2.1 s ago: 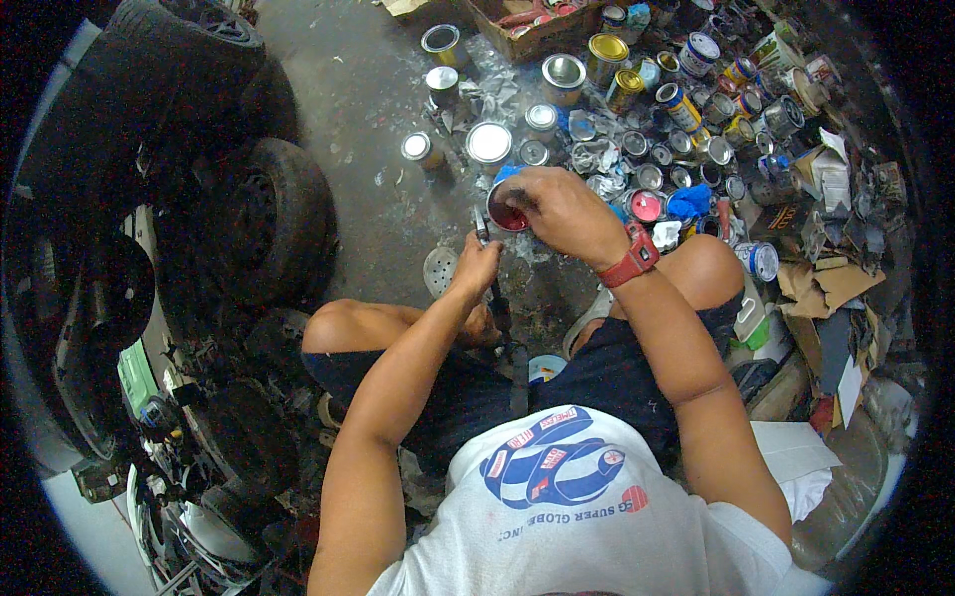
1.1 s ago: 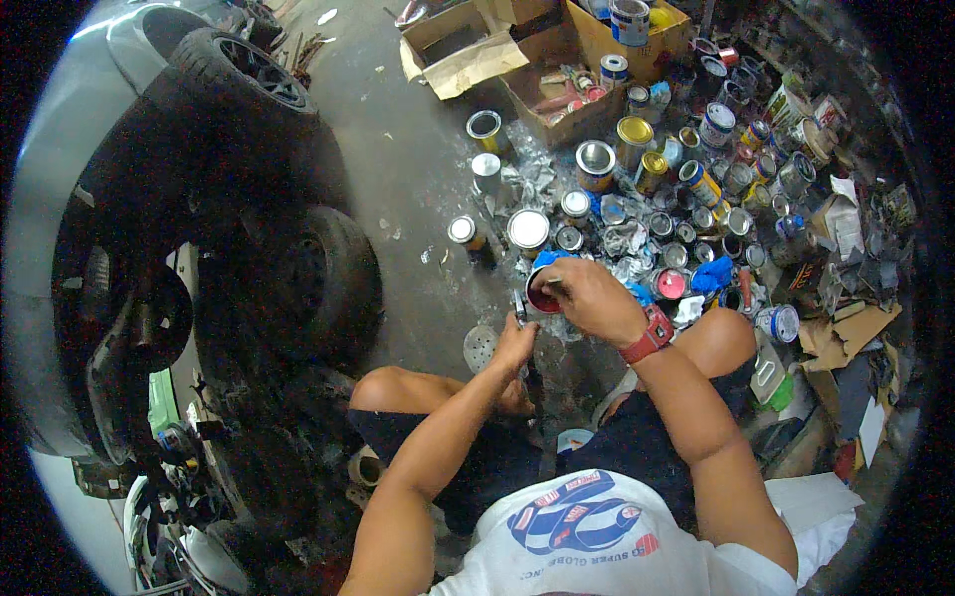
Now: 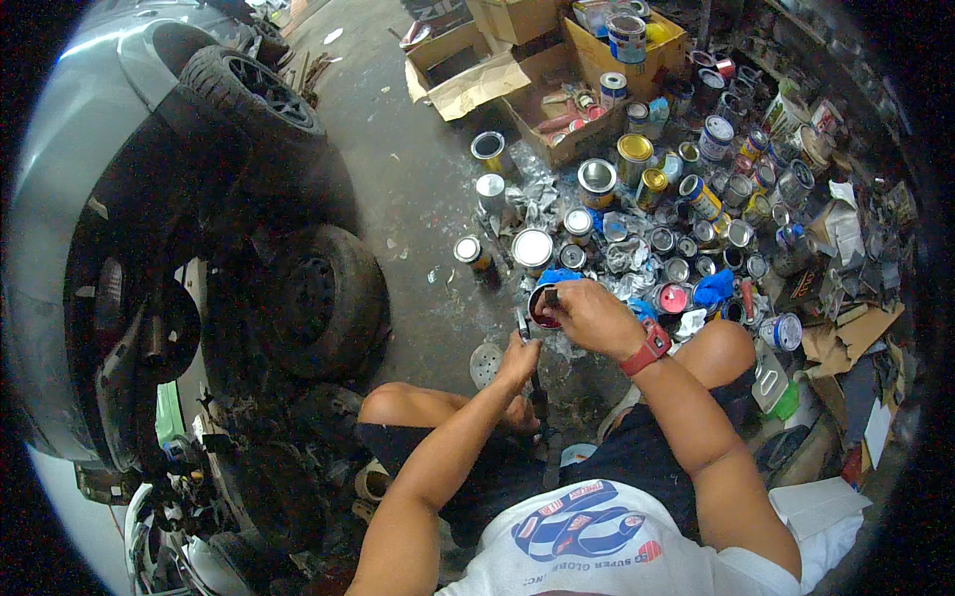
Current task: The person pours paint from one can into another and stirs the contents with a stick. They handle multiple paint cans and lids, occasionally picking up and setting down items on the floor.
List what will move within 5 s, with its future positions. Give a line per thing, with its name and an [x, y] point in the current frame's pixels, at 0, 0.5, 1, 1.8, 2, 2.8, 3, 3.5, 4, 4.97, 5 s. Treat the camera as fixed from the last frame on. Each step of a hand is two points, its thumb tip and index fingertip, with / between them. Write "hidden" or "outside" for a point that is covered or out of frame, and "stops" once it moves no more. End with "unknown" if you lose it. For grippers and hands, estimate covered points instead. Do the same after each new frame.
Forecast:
right hand: [556, 311]/[548, 307] [553, 312]/[550, 305] [552, 312]/[551, 305] [550, 292]/[556, 287] [537, 298]/[554, 293] [547, 306]/[547, 299] [552, 309]/[546, 303] [558, 302]/[552, 299] [558, 302]/[555, 297] [555, 313]/[549, 306] [553, 314]/[548, 306]

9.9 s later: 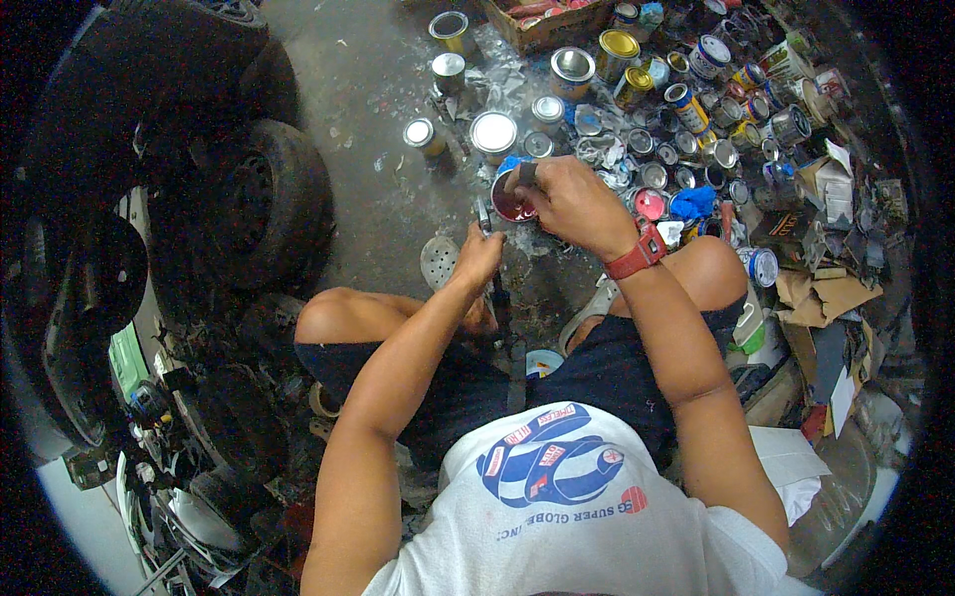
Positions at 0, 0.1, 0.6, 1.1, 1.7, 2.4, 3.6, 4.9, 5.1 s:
right hand: [519, 193]/[525, 186] [520, 195]/[515, 191] [511, 199]/[516, 193] [509, 196]/[515, 189] [513, 197]/[524, 195] [506, 196]/[514, 190] [508, 200]/[509, 191] stops

